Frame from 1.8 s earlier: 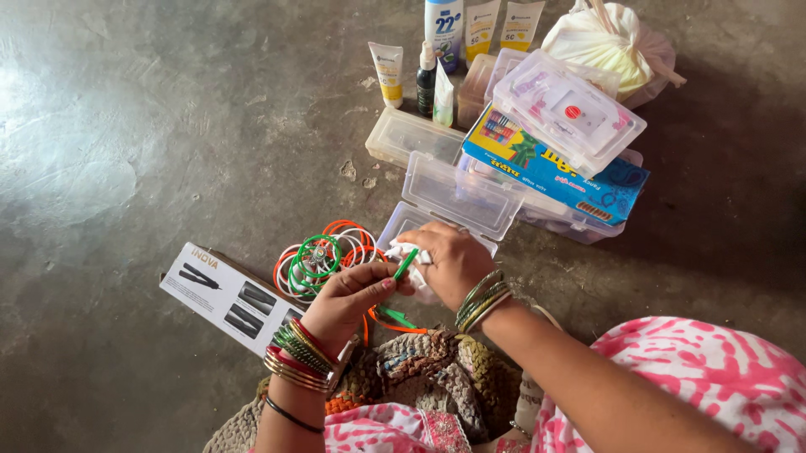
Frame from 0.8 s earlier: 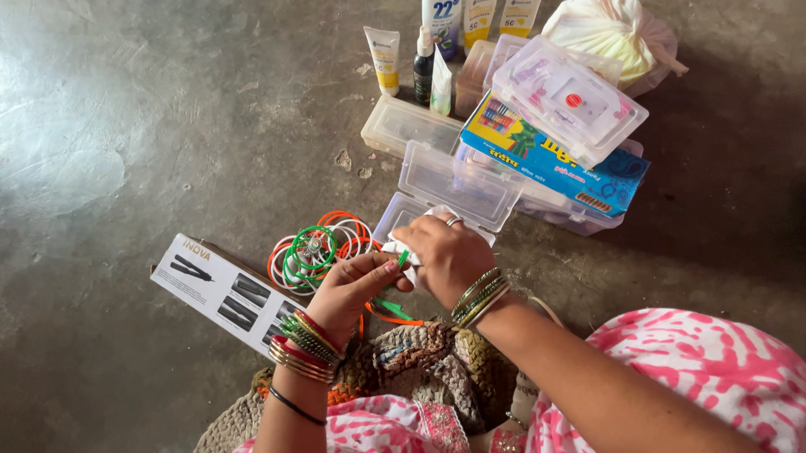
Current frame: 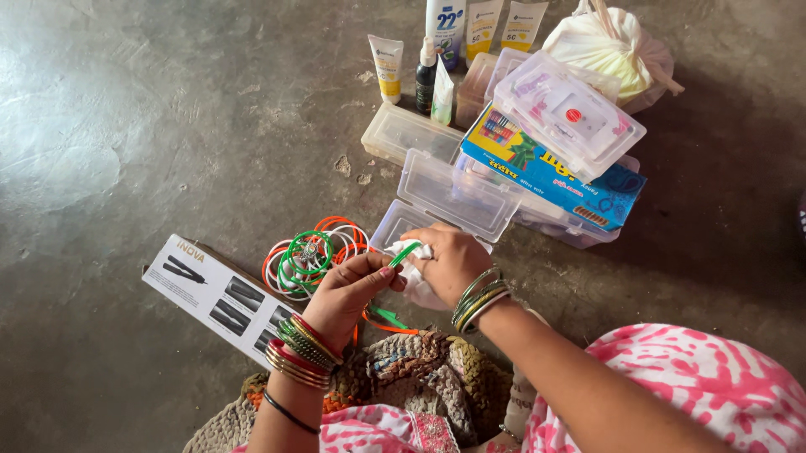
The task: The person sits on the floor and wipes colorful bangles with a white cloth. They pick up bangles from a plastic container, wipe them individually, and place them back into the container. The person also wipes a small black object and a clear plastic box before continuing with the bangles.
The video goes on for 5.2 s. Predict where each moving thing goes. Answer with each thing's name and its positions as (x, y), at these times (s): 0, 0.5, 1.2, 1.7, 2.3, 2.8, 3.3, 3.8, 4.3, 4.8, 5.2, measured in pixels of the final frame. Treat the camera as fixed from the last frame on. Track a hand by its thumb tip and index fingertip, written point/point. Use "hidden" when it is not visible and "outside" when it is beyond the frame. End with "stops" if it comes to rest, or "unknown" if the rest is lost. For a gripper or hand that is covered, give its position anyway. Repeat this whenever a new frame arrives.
white cloth: (416, 274) (419, 286) (416, 302) (416, 298) (411, 295) (404, 280) (342, 267) (341, 268) (349, 315) (360, 318) (387, 293)
green bangles: (403, 255) (405, 260) (392, 280) (401, 271) (391, 277) (390, 259) (322, 237) (335, 261) (332, 291) (342, 282) (365, 268)
left hand: (386, 269)/(396, 272) (387, 267)/(396, 272) (380, 274)/(389, 276) (380, 272)/(393, 275) (366, 277)/(381, 273) (368, 274)/(381, 269) (294, 243)/(305, 248) (318, 258)/(341, 267) (315, 279)/(335, 296) (328, 274)/(350, 283) (358, 259)/(370, 265)
right hand: (416, 260)/(404, 240) (408, 265)/(409, 255) (405, 282)/(405, 274) (405, 276)/(407, 262) (403, 278)/(401, 261) (403, 264)/(397, 245) (337, 240)/(345, 224) (341, 274)/(343, 251) (362, 315)/(353, 290) (365, 320)/(354, 286) (387, 298)/(375, 266)

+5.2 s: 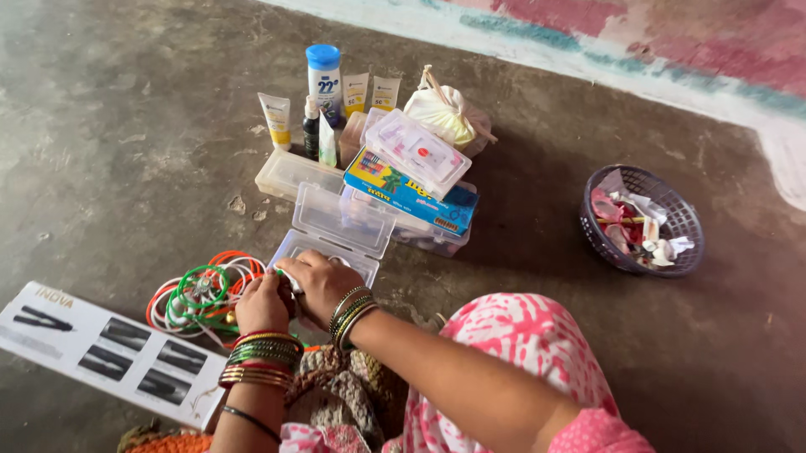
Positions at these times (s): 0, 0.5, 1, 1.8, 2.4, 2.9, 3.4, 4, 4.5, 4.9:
white cloth: (293, 287) (292, 271) (301, 279) (325, 348) (330, 355) (327, 345) (328, 343) (310, 287) (330, 316) (388, 298)
green bangles: (273, 276) (285, 246) (296, 241) (319, 218) (318, 225) (308, 226) stops
green bangles: (204, 287) (204, 287) (204, 287) (204, 287) (204, 287) (211, 286) (218, 285) (252, 280) (262, 285) (257, 281)
clear plastic box with open hinged lid: (335, 243) (335, 243) (335, 243) (335, 243) (335, 243) (335, 243) (335, 243) (346, 232) (333, 235) (341, 227)
left hand: (267, 272)/(279, 278) (268, 265)/(286, 276) (278, 260)/(289, 268) (308, 249)/(313, 239) (317, 263)/(316, 246) (242, 259)/(229, 252) (204, 279)/(195, 279) (253, 279)/(236, 260) (252, 273)/(250, 260) (249, 270)/(244, 256)
right hand: (293, 291)/(283, 265) (298, 276)/(291, 252) (302, 265)/(301, 254) (309, 327)/(322, 329) (313, 328)/(319, 327) (308, 321)/(314, 318) (307, 320)/(317, 313) (295, 265)/(306, 264) (321, 292)/(320, 286) (339, 313)/(344, 303)

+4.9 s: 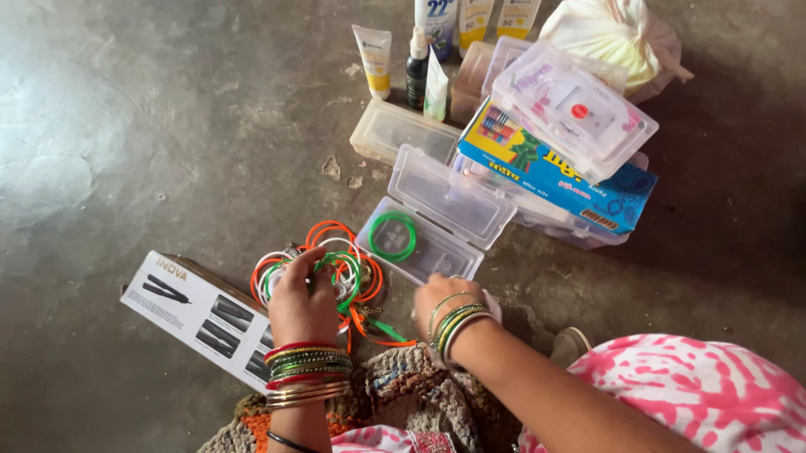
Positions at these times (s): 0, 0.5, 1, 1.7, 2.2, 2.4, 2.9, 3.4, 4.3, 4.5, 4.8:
white cloth: (489, 307) (380, 300) (362, 272) (364, 262) (378, 287) (361, 277) (394, 261) (373, 290) (379, 258) (386, 253) (378, 243)
green bangles: (335, 277) (342, 266) hidden hidden (354, 263) (346, 265) (326, 269) (353, 258) (347, 251) (364, 253) (365, 254)
left hand: (325, 269)/(320, 250) (342, 279)/(332, 255) (352, 283)/(352, 289) (346, 268)/(350, 263) (347, 266)/(352, 263) (343, 266)/(348, 249) (314, 260)/(310, 243) (346, 266)/(341, 236) (354, 250)/(361, 256) (342, 249)/(356, 259) (350, 259)/(357, 261)
right hand: (427, 320)/(434, 305) (364, 277)/(380, 254) (364, 288)/(358, 252) (365, 278)/(357, 245) (369, 269)/(370, 251) (356, 287)/(353, 246) (391, 245)/(392, 207) (353, 287)/(359, 246) (377, 261)/(370, 235) (380, 249)/(373, 237) (380, 256)/(367, 236)

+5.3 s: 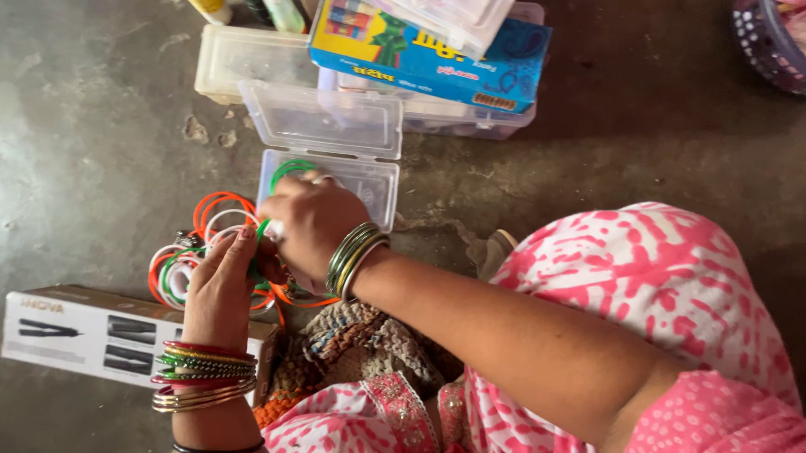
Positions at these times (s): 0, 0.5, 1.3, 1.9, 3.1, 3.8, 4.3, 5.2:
white cloth: (277, 234) (270, 225) (263, 220) (273, 239) (281, 261) (302, 242) (371, 233) (364, 247)
green bangles: (262, 239) (268, 256) (256, 242) (282, 221) (256, 248) (257, 212) (285, 178) (289, 168)
left hand: (241, 236)/(268, 243) (228, 233)/(253, 235) (230, 228)/(253, 233) (215, 221)/(241, 219) (198, 258)/(221, 246) (228, 233)/(241, 219) (265, 179)/(272, 182) (256, 202)/(257, 171)
right hand: (279, 225)/(266, 215) (273, 227)/(266, 212) (265, 219)/(256, 199) (253, 214)/(257, 199) (249, 229)/(258, 211) (282, 213)/(294, 199) (352, 191)/(359, 179) (329, 215)/(325, 196)

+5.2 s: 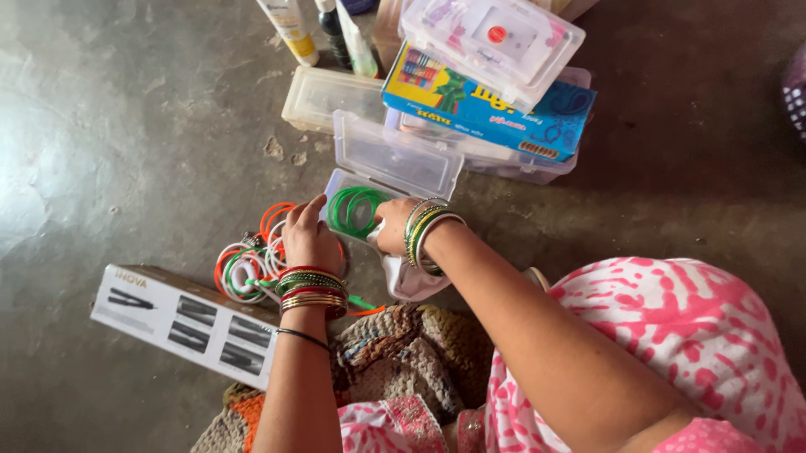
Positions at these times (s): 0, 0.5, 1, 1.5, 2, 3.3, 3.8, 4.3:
white cloth: (408, 273) (402, 305) (404, 313) (402, 316) (358, 287) (365, 298) (311, 255) (329, 268)
green bangles: hidden (284, 289) (284, 289) (293, 290) (306, 291) (310, 259) (308, 247) (305, 235)
white, green and orange ribbon hair tie: (244, 274) (244, 274) (241, 278) (277, 271) (294, 241) stops
left hand: (318, 224)/(322, 198) (246, 289)/(242, 278) (245, 294)/(248, 284) (281, 277)/(276, 273) (281, 262)/(263, 240) (300, 272)/(298, 271) (287, 276)/(294, 282) (284, 250)/(291, 242)
right hand: (380, 242)/(377, 224) (365, 275)/(376, 247) (363, 288)/(378, 273) (362, 290)/(379, 277) (326, 270)/(319, 234) (336, 281)/(329, 271) (310, 272)/(291, 226) (323, 241)/(318, 223)

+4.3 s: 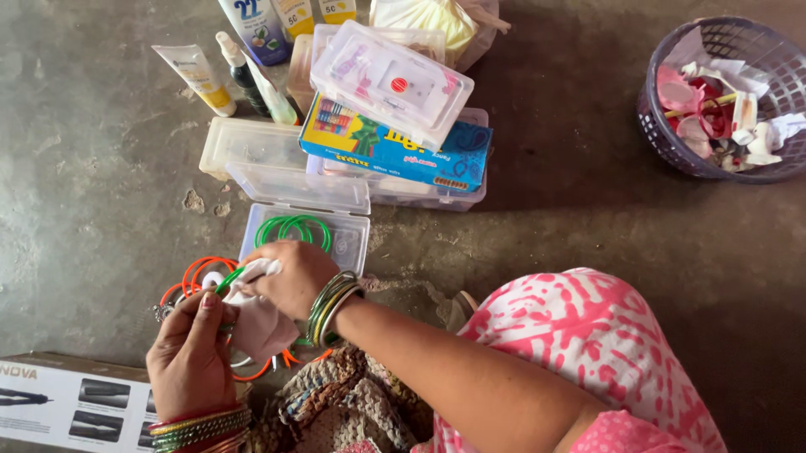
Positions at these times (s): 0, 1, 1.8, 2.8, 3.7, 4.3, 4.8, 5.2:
white cloth: (258, 315) (267, 310) (324, 373) (332, 370) (321, 362) (327, 363) (336, 368) (334, 368)
green bangles: (229, 283) (242, 281) (254, 247) (275, 241) stops
orange bangles: (210, 283) (210, 283) (210, 283) (210, 283) (210, 283) (208, 297) (166, 278) (219, 298)
left hand: (206, 302)/(214, 293) (210, 301)/(229, 294) (265, 271)/(260, 264) (190, 352)/(182, 335) (198, 298)/(181, 287) (194, 300)/(187, 303) (165, 271)/(157, 267) (236, 299)/(217, 282)
right hand: (249, 287)/(243, 270) (256, 286)/(251, 266) (282, 344)/(300, 332) (282, 345)/(305, 326) (298, 338)/(293, 321) (302, 338)/(296, 320) (286, 349)/(305, 329) (289, 348)/(313, 337)

